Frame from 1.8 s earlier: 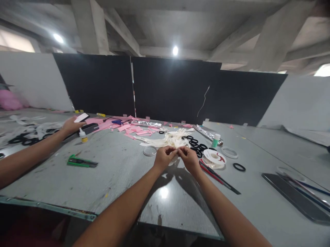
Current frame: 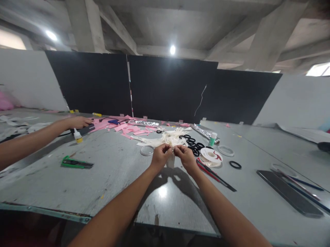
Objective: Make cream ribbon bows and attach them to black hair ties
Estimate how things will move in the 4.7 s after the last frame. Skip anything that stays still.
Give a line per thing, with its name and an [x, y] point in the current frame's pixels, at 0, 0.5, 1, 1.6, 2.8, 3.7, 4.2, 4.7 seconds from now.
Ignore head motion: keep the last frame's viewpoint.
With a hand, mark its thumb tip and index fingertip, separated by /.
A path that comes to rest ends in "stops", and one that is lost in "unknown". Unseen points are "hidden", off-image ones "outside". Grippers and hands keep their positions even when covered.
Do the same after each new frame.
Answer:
right hand: [174, 148]/[173, 150] [174, 149]/[173, 149] [176, 148]/[174, 150] [176, 148]/[175, 151] [175, 147]/[175, 149] [176, 148]/[175, 151] [176, 148]/[176, 151] [182, 145]/[182, 149]

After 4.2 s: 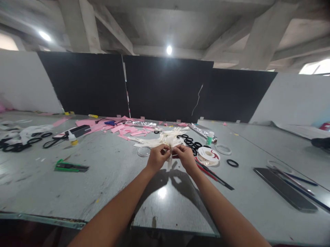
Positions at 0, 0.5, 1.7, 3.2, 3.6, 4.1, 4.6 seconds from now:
cream ribbon bow: [171, 150] [172, 149] [173, 150] [174, 151] [174, 152] [171, 145] [166, 144]
left hand: [170, 151]/[170, 152] [169, 149]/[167, 151] [171, 152]/[169, 153] [174, 152]/[173, 153] [174, 151]/[173, 155] [171, 148]/[169, 152] [164, 143]/[163, 145]
right hand: [173, 148]/[173, 151] [180, 144]/[180, 149] [178, 143]/[179, 146] [176, 146]/[174, 147] [176, 146]/[172, 146] [193, 139]/[188, 139] [182, 156]/[183, 154]

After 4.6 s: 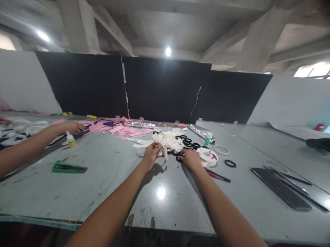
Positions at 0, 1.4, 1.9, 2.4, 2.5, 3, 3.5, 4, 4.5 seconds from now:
black hair tie: [180, 158] [175, 157] [171, 154] [170, 154] [171, 154] [172, 155] [173, 153] [171, 155] [172, 156]
red and black utility knife: [214, 175] [210, 169] stops
left hand: [163, 144]/[162, 145] [167, 149]/[164, 150] [167, 150]/[168, 149] [166, 149]/[167, 148] [167, 150]/[167, 149] [167, 151]/[167, 151] [167, 150]/[166, 150] [168, 150]/[167, 151] [170, 151]/[168, 151]
right hand: [181, 157]/[182, 155] [176, 158]/[174, 157] [169, 153]/[170, 154] [170, 152]/[172, 153] [170, 152]/[172, 153] [171, 152]/[171, 153] [171, 150]/[173, 152] [171, 152]/[173, 154] [171, 154]/[171, 154]

